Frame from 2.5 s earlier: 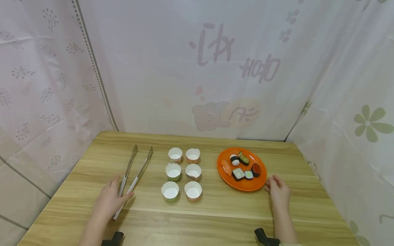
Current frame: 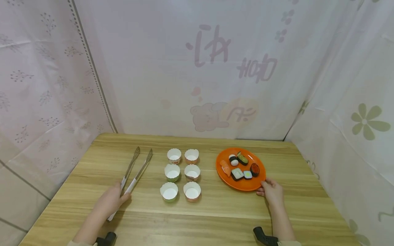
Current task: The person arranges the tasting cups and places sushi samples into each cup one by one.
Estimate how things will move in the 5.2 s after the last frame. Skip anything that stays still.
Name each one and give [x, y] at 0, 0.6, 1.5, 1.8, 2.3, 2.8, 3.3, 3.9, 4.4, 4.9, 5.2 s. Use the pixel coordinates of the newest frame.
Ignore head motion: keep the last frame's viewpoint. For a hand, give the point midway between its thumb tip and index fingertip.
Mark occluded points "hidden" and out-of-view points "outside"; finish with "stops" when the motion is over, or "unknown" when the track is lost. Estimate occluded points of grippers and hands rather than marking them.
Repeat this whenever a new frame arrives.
metal tongs with white handles: [132, 178] [132, 177] [138, 173] [140, 172] [148, 171] [155, 171] [164, 171] [178, 169] [186, 170] [198, 174] [203, 177]
left hand: [134, 192] [132, 190] [138, 184] [140, 182] [147, 181] [155, 181] [163, 181] [176, 181] [185, 182] [195, 184] [201, 187]

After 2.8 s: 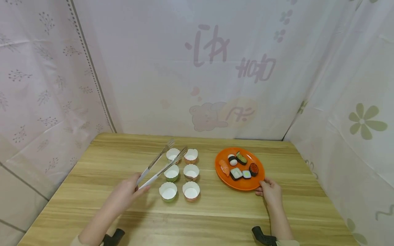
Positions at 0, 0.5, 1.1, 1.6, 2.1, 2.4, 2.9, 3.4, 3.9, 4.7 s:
metal tongs with white handles: [154, 170] [164, 170] [177, 169] [185, 169] [197, 173] [202, 177] [210, 181] [214, 184] [216, 186] [218, 187]
left hand: [154, 181] [162, 181] [175, 180] [184, 181] [194, 184] [200, 187] [207, 191] [210, 196] [214, 199] [216, 199]

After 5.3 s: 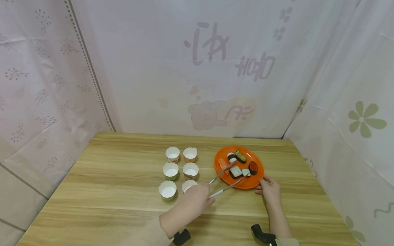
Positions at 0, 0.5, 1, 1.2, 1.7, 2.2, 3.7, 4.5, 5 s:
metal tongs with white handles: [219, 185] [219, 185] [219, 186] [219, 185] [218, 185] [218, 184] [209, 178] [199, 174] [188, 170]
large square white-topped sushi: [236, 172] [236, 172] [236, 172] [236, 172] [235, 172] [235, 172] [228, 162] [219, 156] [206, 150]
left hand: [217, 197] [218, 197] [218, 198] [218, 198] [218, 198] [216, 197] [208, 192] [200, 184] [189, 182]

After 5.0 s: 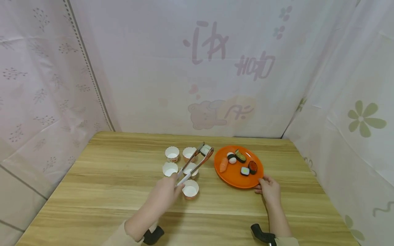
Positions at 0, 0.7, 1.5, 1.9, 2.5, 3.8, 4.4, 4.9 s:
metal tongs with white handles: [187, 170] [174, 167] [172, 168] [172, 167] [173, 168] [174, 166] stops
large square white-topped sushi: [206, 150] [191, 148] [188, 148] [189, 149] [188, 150] [190, 153] stops
left hand: [188, 182] [175, 182] [173, 182] [173, 182] [174, 183] [174, 182] stops

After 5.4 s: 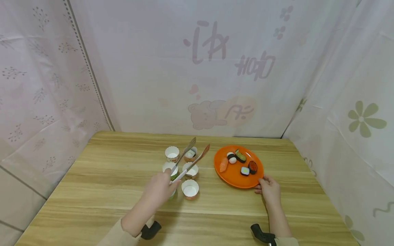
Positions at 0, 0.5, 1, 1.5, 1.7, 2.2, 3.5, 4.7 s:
metal tongs with white handles: [182, 167] [190, 168] [200, 172] [206, 175] [208, 175] [213, 178] [223, 183] [226, 183]
left hand: [183, 181] [190, 181] [199, 183] [205, 186] [207, 187] [211, 190] [221, 197] [225, 197]

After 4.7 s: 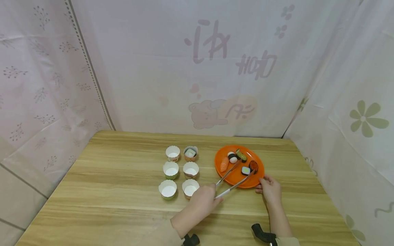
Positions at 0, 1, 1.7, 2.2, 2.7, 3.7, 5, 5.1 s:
metal tongs with white handles: [227, 183] [229, 183] [229, 183] [228, 183] [226, 182] [221, 180] [211, 175] [210, 175]
small square sushi roll with green center: [246, 171] [246, 171] [246, 171] [246, 170] [244, 168] [240, 165] [231, 159] [230, 158]
left hand: [225, 197] [227, 196] [226, 197] [226, 196] [224, 195] [221, 191] [210, 188] [209, 187]

